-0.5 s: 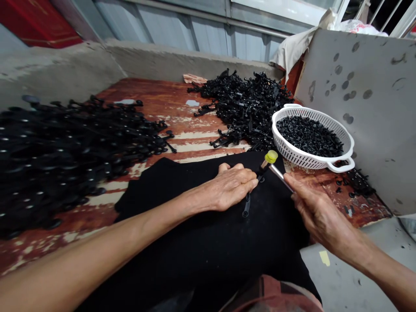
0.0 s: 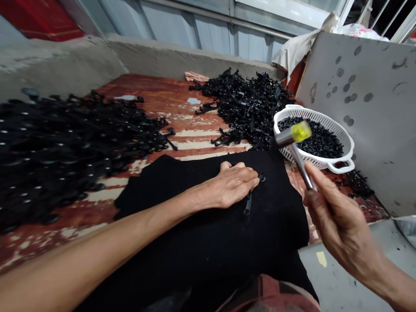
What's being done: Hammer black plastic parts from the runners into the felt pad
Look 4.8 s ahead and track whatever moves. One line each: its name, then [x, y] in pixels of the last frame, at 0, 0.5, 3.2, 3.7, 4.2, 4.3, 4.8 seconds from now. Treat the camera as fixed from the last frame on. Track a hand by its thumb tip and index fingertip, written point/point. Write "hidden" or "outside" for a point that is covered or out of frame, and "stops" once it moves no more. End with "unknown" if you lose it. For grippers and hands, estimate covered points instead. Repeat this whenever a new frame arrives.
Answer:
small hammer with yellow tip: [313, 192] [293, 192] [302, 217] stops
black plastic scissor linkage: [249, 195] [249, 194] [232, 189] stops
small black plastic link: hidden hidden hidden hidden hidden [249, 143] [250, 156]
left hand: [256, 181]/[246, 194] [258, 182]/[244, 193] [248, 147]/[250, 148] [249, 147]/[248, 150] [245, 145]/[247, 148] [250, 145]/[250, 148] [255, 181]/[258, 180]
right hand: [307, 198]/[299, 165] [299, 201]/[285, 173] [298, 211]/[291, 204] unknown

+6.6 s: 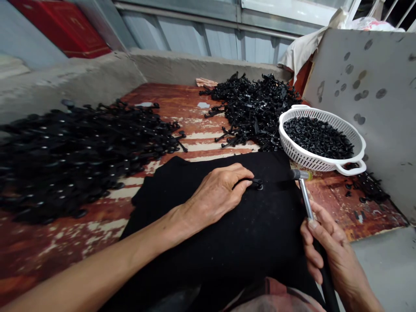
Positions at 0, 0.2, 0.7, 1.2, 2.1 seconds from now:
small hammer with yellow tip: [311, 222] [311, 222] [311, 222] [306, 225] [295, 206]
right hand: [305, 217]/[302, 203] [305, 217]/[302, 203] [306, 216]/[302, 203] [303, 232]/[298, 194] [304, 229]/[282, 192]

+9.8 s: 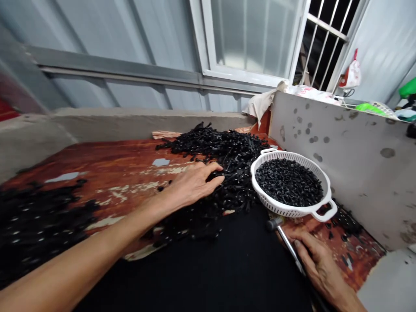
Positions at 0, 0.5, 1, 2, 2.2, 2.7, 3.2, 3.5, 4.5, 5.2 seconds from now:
handful of black plastic pins: hidden hidden hidden [264, 217] [231, 295] outside outside outside outside outside
left hand: [223, 176]/[222, 173] [287, 180]/[281, 177] [301, 193]/[294, 186] [266, 200]/[266, 198] [235, 258]/[241, 255] [238, 247]/[240, 237] [224, 213]/[228, 211] [208, 256]/[216, 245] outside outside
right hand: [297, 244]/[285, 240] [308, 247]/[294, 242] [302, 187]/[300, 185] [296, 193]/[295, 186] [293, 192]/[293, 186] [294, 190]/[294, 183] [289, 196]/[284, 191] [287, 189]/[284, 183] [215, 267]/[206, 273] [128, 288]/[131, 270]

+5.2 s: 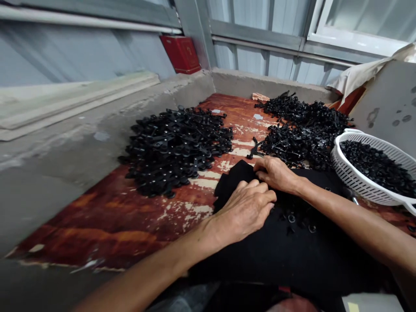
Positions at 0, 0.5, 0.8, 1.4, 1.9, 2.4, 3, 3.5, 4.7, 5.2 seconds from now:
handful of black plastic pins: [292, 217] [292, 217] [292, 217] [319, 201] [291, 210] [288, 209] [292, 217] [289, 213] [296, 217] [296, 217]
left hand: [271, 206]/[273, 207] [253, 187]/[258, 184] [262, 201]/[268, 197] [243, 180]/[244, 179] [254, 216]/[262, 216] [258, 204]/[261, 205] [258, 192]/[263, 190] [265, 200]/[266, 204] [273, 213]/[273, 216] [274, 192]/[273, 196]
right hand: [252, 177]/[251, 171] [275, 179]/[263, 172] [275, 178]/[264, 176] [268, 227]/[265, 195] [301, 200]/[296, 181] [279, 194]/[272, 195] [268, 185]/[268, 179] [285, 191]/[282, 191] [283, 187]/[285, 183] [281, 191]/[279, 192]

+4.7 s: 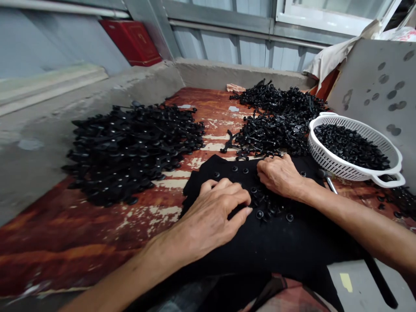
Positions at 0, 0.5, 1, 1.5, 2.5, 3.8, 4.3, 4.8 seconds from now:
handful of black plastic pins: [268, 205] [268, 205] [268, 205] [268, 205] [258, 190] [250, 191] [249, 191] [254, 190]
left hand: [246, 203]/[247, 207] [248, 182]/[248, 187] [251, 178]/[254, 177] [258, 174]/[260, 174] [244, 191]/[244, 198] [228, 206]/[235, 206] [230, 206]/[236, 211] [231, 203]/[235, 207]
right hand: [260, 176]/[262, 173] [257, 181]/[256, 182] [275, 166]/[271, 162] [267, 171]/[264, 164] [263, 192]/[259, 195] [266, 186]/[265, 190] [262, 186]/[264, 191] [271, 196]/[270, 201]

